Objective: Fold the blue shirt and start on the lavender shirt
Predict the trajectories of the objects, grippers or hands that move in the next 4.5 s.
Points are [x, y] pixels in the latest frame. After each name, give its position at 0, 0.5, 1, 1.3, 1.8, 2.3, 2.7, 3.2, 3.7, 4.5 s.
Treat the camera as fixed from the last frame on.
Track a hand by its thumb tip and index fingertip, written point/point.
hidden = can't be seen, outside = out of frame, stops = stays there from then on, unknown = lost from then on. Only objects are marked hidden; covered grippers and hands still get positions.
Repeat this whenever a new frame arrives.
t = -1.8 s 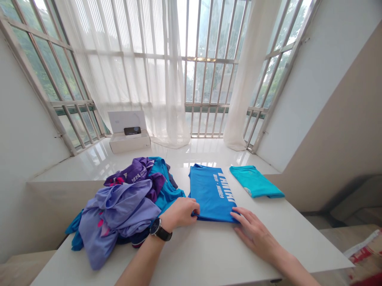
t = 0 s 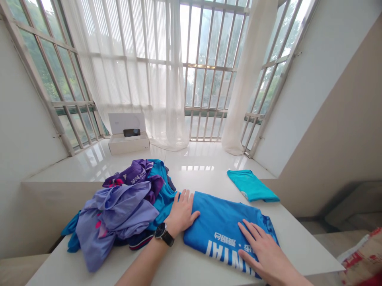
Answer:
blue shirt with white lettering: [227, 229] [235, 226] [216, 205] [207, 204] [206, 202] [206, 201] [206, 203] [208, 204] [208, 202] [206, 202]
left hand: [201, 211]/[196, 195] [216, 232]/[216, 212] [206, 214]/[206, 202] [204, 214]/[198, 201] [213, 223]/[209, 206] [216, 237]/[216, 218] [213, 230]/[209, 231] [208, 215]/[209, 220] [225, 226]/[224, 221] [218, 214]/[223, 213]
right hand: [242, 250]/[238, 224] [231, 245]/[224, 219] [204, 206]/[211, 195] [214, 209]/[217, 198] [222, 220]/[220, 209] [231, 216]/[228, 210] [235, 214]/[232, 212] [232, 218]/[228, 213] [233, 215]/[230, 213] [226, 238]/[222, 236]

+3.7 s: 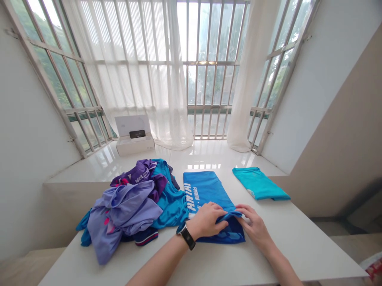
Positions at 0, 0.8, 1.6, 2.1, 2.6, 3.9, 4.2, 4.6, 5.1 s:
left hand: [228, 224]/[227, 219] [221, 212]/[227, 211] [224, 222]/[233, 218] [227, 240]/[237, 226] [202, 240]/[210, 231] [206, 234]/[201, 236] [206, 230]/[201, 231] [203, 228]/[200, 231] [200, 227]/[201, 230]
right hand: [237, 213]/[234, 212] [230, 236]/[225, 235] [229, 219]/[232, 222] [243, 226]/[234, 215] [234, 226]/[226, 222] [222, 223]/[217, 220] [222, 224]/[217, 221] [219, 226]/[216, 224] [215, 224]/[213, 223]

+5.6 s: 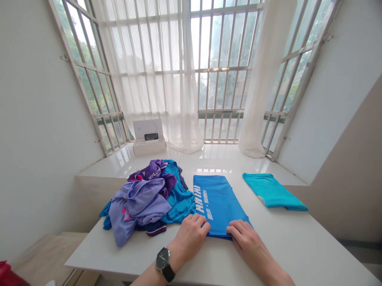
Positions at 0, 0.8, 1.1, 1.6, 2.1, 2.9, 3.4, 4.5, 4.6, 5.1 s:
blue shirt with white lettering: [219, 203] [221, 204] [223, 208] [225, 225] [225, 224] [217, 189] [218, 193] [218, 196] stops
left hand: [204, 231]/[207, 232] [232, 235]/[231, 216] [236, 244]/[234, 220] [222, 271]/[227, 246] [221, 263]/[226, 246] [207, 207]/[211, 205] [206, 196]/[205, 198] [204, 195]/[199, 202] stops
right hand: [235, 231]/[227, 234] [254, 269]/[245, 263] [247, 242]/[240, 234] [236, 269]/[231, 239] unknown

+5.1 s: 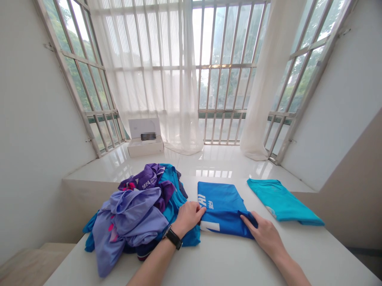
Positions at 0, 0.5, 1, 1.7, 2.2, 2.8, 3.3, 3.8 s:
blue shirt with white lettering: [223, 208] [223, 208] [223, 208] [224, 210] [226, 214] [241, 237] [238, 244] [240, 246]
left hand: [204, 207]/[200, 216] [204, 209]/[198, 216] [204, 209]/[198, 215] [204, 210]/[205, 210] [211, 219]/[212, 221] [233, 250]/[240, 247] outside/[235, 250] outside/[235, 251]
right hand: [242, 215]/[247, 220] [244, 215]/[249, 221] [246, 214]/[251, 223] [253, 225]/[251, 220] [247, 240]/[242, 233] [256, 268]/[259, 251] outside/[261, 260] outside/[263, 275]

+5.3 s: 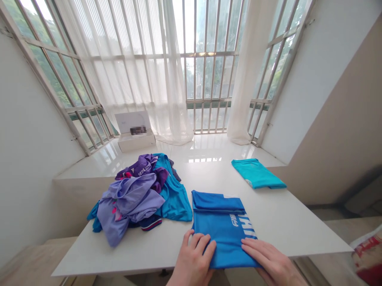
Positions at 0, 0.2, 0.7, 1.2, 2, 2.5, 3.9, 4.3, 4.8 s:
blue shirt with white lettering: [222, 226] [221, 221] [220, 215] [220, 214] [218, 210] [217, 204] [216, 202] stops
left hand: [217, 269]/[218, 244] [211, 252]/[214, 249] [201, 214]/[197, 222] [199, 214]/[194, 221] [209, 211]/[205, 208] [206, 205]/[200, 201] [205, 202]/[199, 201] [203, 200]/[199, 201] [200, 198]/[197, 201]
right hand: [252, 259]/[240, 246] [252, 246]/[244, 238] [239, 215]/[243, 219] [242, 213]/[247, 218] [238, 212]/[238, 215] [236, 205]/[237, 208] [233, 201]/[235, 202] [234, 201]/[237, 205] [232, 199]/[236, 200]

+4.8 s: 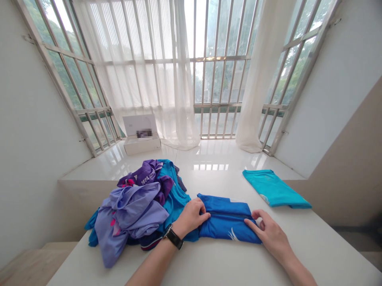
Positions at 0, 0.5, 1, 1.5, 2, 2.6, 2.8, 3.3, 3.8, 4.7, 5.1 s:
left hand: [209, 214]/[205, 217] [209, 215]/[205, 216] [213, 220]/[207, 215] [212, 216]/[208, 215] [210, 213]/[207, 214] [210, 211]/[206, 214] [208, 213]/[206, 214] [205, 213]/[207, 212] [214, 223]/[219, 225] [220, 226]/[224, 220] [216, 223]/[214, 220]
right hand: [246, 219]/[250, 219] [244, 217]/[249, 220] [247, 220]/[248, 220] [247, 217]/[249, 218] [245, 215]/[248, 217] [246, 214]/[250, 216] [246, 215]/[253, 219] [247, 216]/[248, 217] [252, 223]/[254, 228] [228, 250]/[222, 242] [218, 232]/[216, 234]

